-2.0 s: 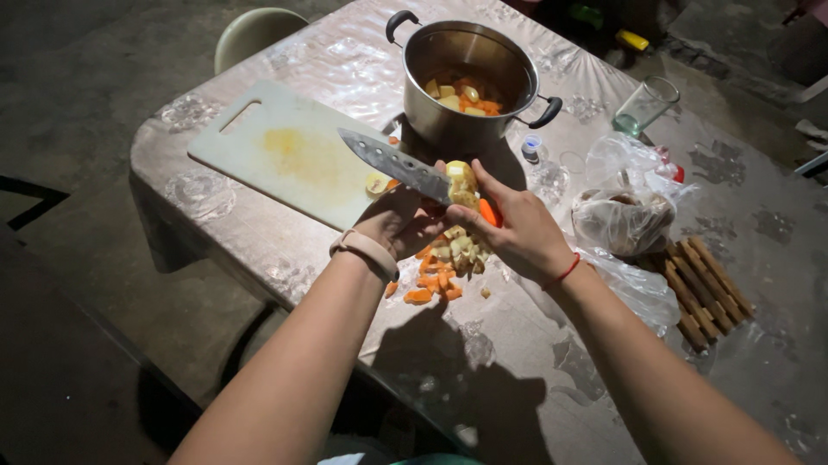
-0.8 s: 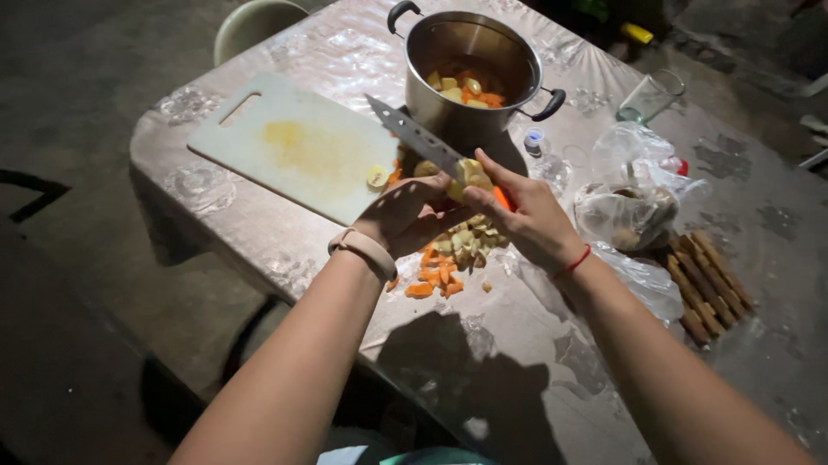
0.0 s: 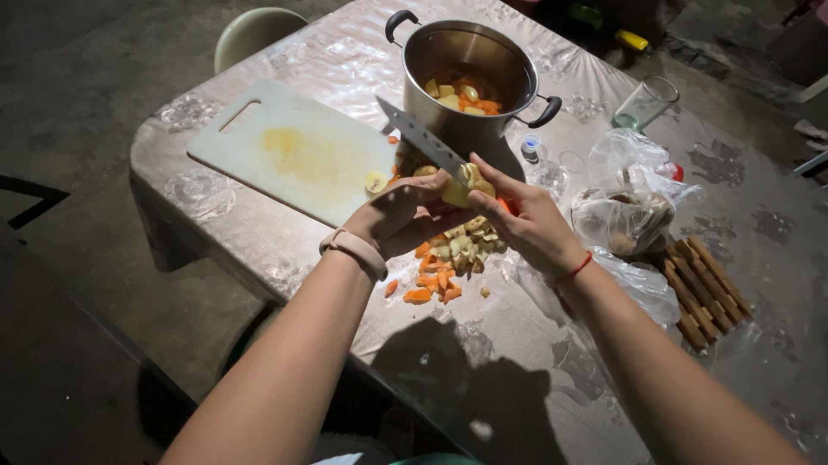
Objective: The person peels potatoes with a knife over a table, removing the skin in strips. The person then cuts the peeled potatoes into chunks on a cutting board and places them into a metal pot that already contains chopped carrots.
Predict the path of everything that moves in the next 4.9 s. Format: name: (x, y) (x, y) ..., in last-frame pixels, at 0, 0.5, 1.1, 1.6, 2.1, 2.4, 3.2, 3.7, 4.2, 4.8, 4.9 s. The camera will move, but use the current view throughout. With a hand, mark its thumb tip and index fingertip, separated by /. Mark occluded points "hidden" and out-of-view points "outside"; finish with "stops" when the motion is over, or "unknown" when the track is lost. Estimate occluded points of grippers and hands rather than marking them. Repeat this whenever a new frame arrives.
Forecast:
kitchen knife with orange handle: (442, 155) (469, 143) (422, 177) (420, 179) (426, 177) (423, 176) (434, 156) (437, 154) (465, 142) (418, 178) (421, 176)
small yellow potato: (461, 187) (455, 182) (462, 173) (460, 176) (459, 181) (456, 177) (452, 178) (450, 186) (448, 182) (448, 171) (448, 171)
left hand: (442, 170)/(465, 175) (448, 196)/(476, 164) (430, 182)/(439, 163) (432, 175)/(445, 162) (432, 188)/(451, 183) (432, 173)/(443, 165) (435, 168)/(459, 167) (434, 164)/(457, 172) (427, 161)/(455, 174) (415, 166)/(425, 159) (424, 163)/(437, 153)
right hand: (474, 198)/(473, 157) (498, 176)/(476, 202) (450, 211)/(486, 151) (448, 216)/(479, 154) (454, 215)/(465, 163) (453, 211)/(473, 157) (469, 201)/(475, 166) (469, 201)/(463, 163) (488, 171)/(490, 211) (440, 212)/(471, 151) (438, 205)/(469, 147)

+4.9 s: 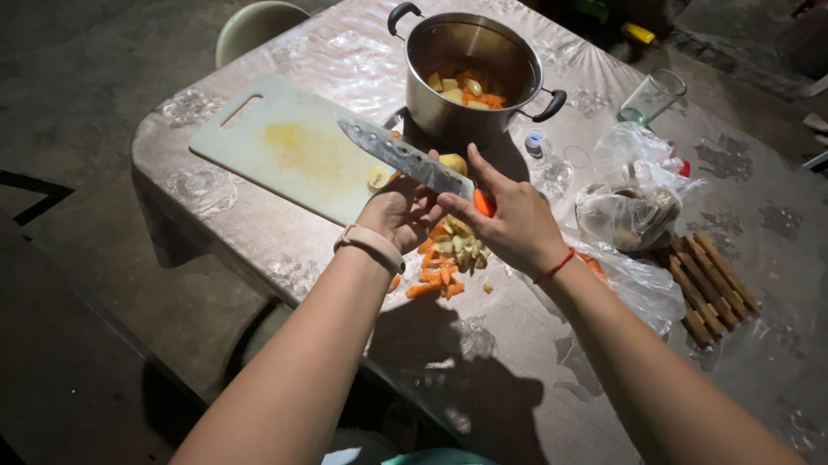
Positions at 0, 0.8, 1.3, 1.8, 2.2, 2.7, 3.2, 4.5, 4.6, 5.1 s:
kitchen knife with orange handle: (424, 171) (429, 164) (432, 153) (440, 146) (455, 143) (421, 172) (427, 167) (426, 157) stops
left hand: (427, 158)/(440, 148) (431, 175)/(441, 164) (433, 169)/(451, 163) (428, 163)/(453, 162) (437, 173)/(457, 156) (422, 149)/(449, 148) (433, 181)/(445, 179) (436, 166)/(447, 162) (443, 175)/(454, 170) (447, 178)/(460, 168)
right hand: (441, 200)/(473, 141) (453, 198)/(464, 150) (456, 188)/(462, 146) (472, 183)/(457, 159) (483, 175)/(458, 182) (446, 206)/(480, 148) (446, 201)/(473, 147) (453, 194)/(471, 152) (449, 190)/(471, 147) (456, 188)/(468, 147)

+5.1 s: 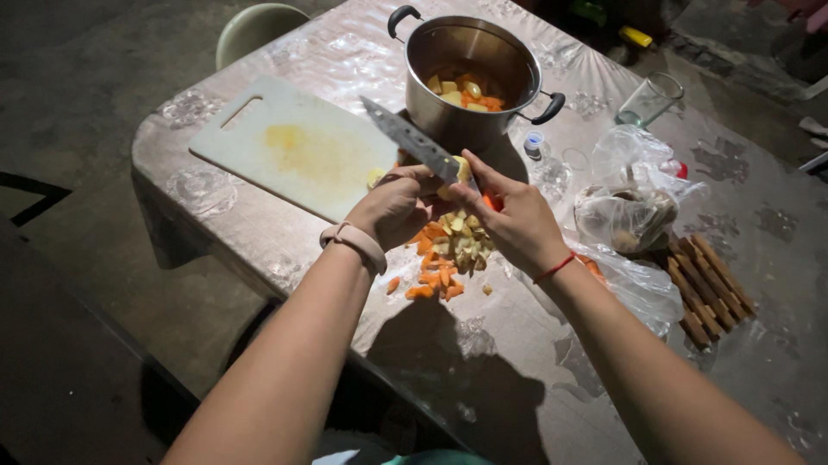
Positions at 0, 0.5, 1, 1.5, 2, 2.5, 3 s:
kitchen knife with orange handle: (431, 155) (466, 158) (426, 165) (444, 147) (428, 166) (437, 153) (431, 155)
left hand: (448, 181)/(461, 171) (431, 153)/(452, 160) (436, 171)/(448, 160) (437, 165)/(458, 163) (446, 186)/(453, 166) (438, 166)/(460, 161) (447, 178)/(461, 174)
right hand: (456, 191)/(468, 150) (472, 174)/(482, 149) (443, 196)/(477, 145) (464, 184)/(471, 141) (453, 200)/(479, 150) (461, 192)/(475, 148) (459, 193)/(477, 156)

